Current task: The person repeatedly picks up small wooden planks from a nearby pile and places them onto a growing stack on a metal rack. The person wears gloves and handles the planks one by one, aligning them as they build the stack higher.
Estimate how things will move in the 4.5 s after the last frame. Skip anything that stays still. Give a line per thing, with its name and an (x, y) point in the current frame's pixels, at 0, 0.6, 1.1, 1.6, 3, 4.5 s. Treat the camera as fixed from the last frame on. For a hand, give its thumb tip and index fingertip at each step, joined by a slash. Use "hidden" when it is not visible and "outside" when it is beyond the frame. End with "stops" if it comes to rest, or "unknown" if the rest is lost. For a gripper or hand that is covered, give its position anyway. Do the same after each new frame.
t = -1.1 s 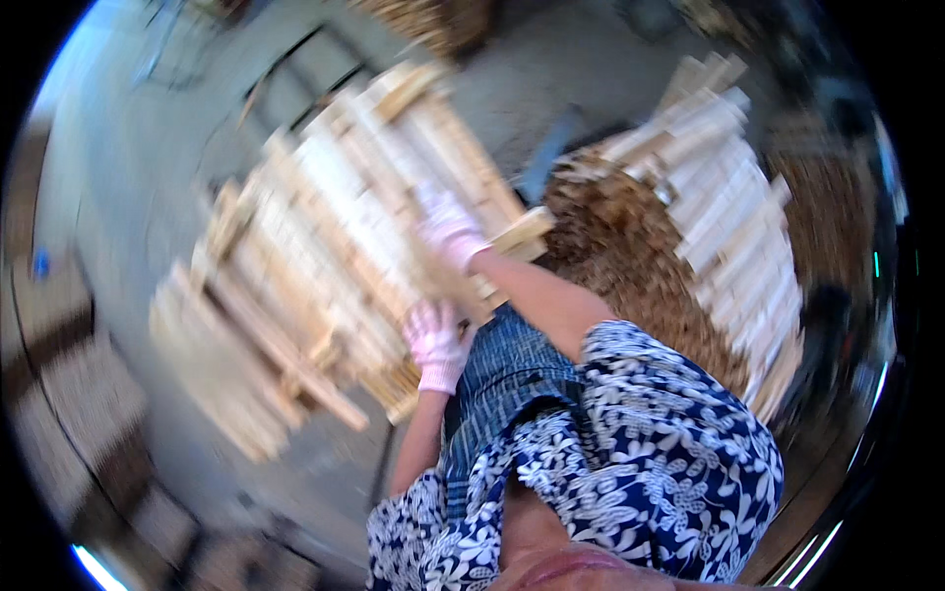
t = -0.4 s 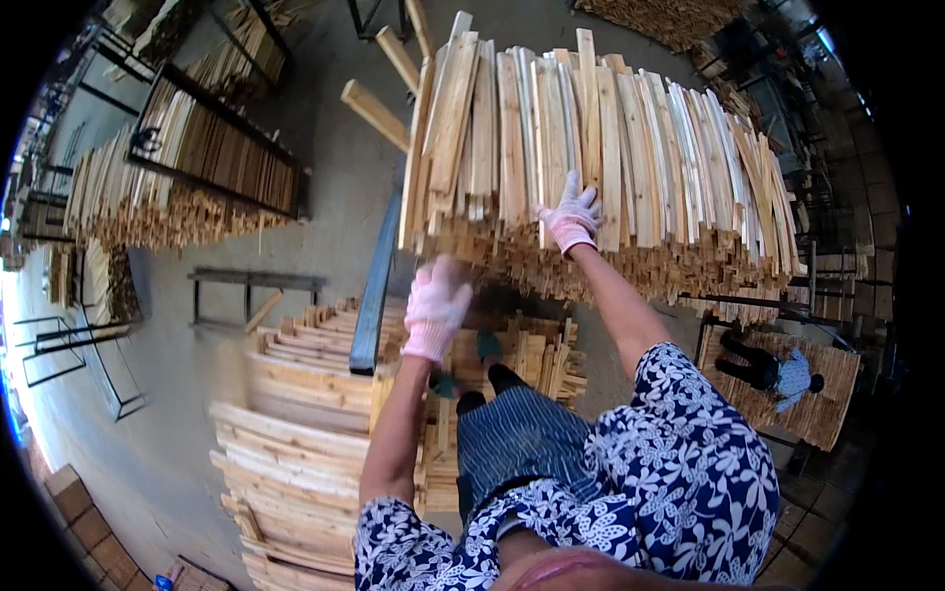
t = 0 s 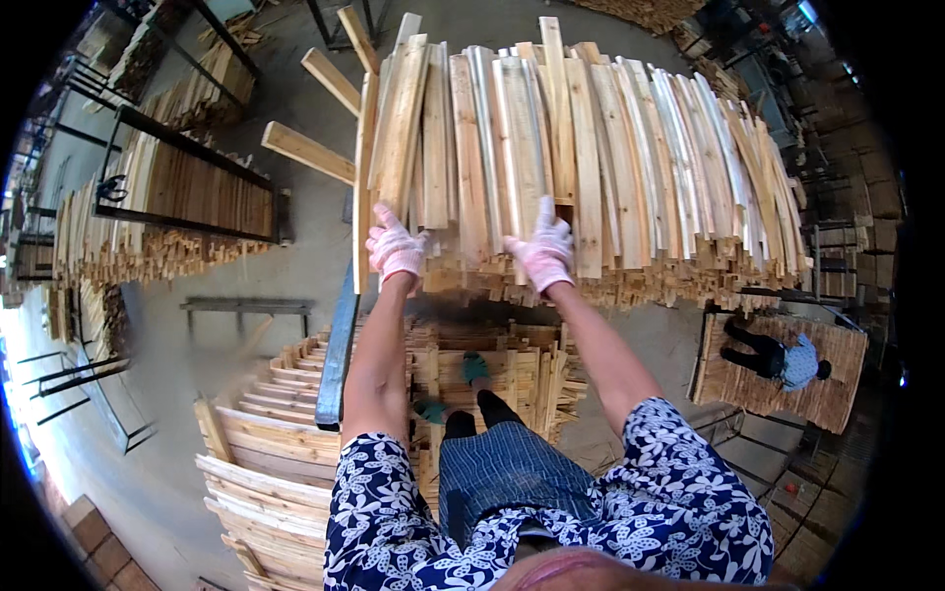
bundle of wooden planks: (470, 148) (469, 159) (459, 165) (480, 266) (293, 565) (307, 547)
left hand: (422, 236)/(370, 207) (440, 233)/(389, 206) (467, 242)/(426, 246) (490, 351)/(468, 331) (334, 553)/(323, 540) (354, 534)/(342, 550)
right hand: (505, 242)/(552, 196) (522, 232)/(563, 192) (481, 248)/(538, 215) (522, 331)/(501, 302) (361, 571)/(336, 524) (333, 455)/(300, 411)

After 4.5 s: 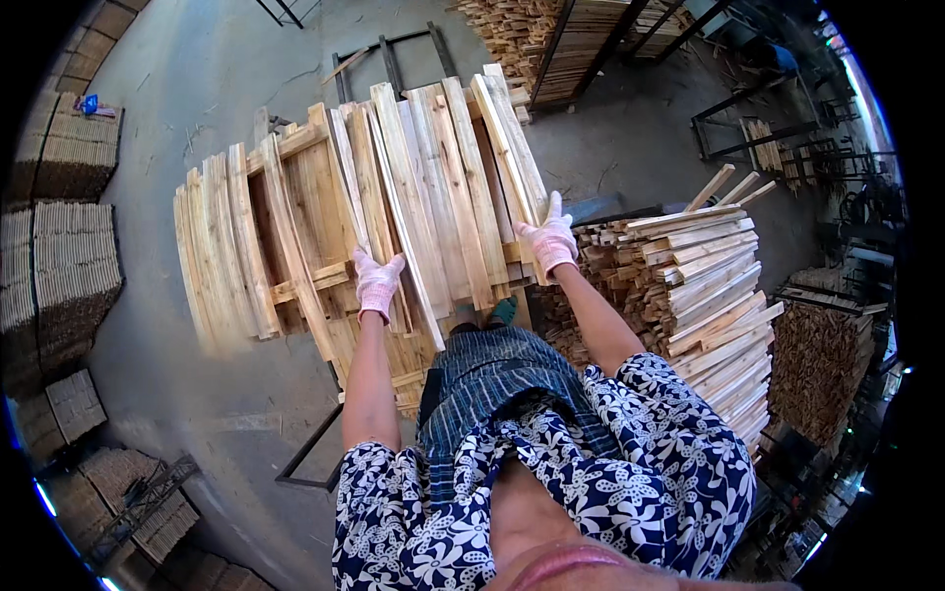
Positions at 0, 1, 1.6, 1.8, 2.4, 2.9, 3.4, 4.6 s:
bundle of wooden planks: (396, 207) (387, 204) (389, 205) (380, 225) (379, 202) (376, 204) (366, 221) (369, 213)
pale wooden plank: (509, 148) (484, 134) (489, 150) (424, 184) (412, 180) (411, 180) (409, 207) (409, 207)
pale wooden plank: (521, 140) (497, 182) (497, 182) (497, 182) (497, 182) (497, 182) (513, 159) (516, 159)
left hand: (399, 256)/(356, 245) (403, 264)/(358, 252) (409, 261)/(362, 246) (383, 269)/(353, 258) (406, 255)/(362, 240) (392, 259)/(358, 243) (384, 266)/(337, 249) (422, 266)/(363, 242)
right hand: (523, 227)/(560, 196) (523, 207)/(531, 178) (507, 223)/(531, 192) (447, 267)/(459, 223) (417, 268)/(426, 231) (426, 250)/(429, 208) (522, 218)/(528, 186) (514, 205)/(522, 181)

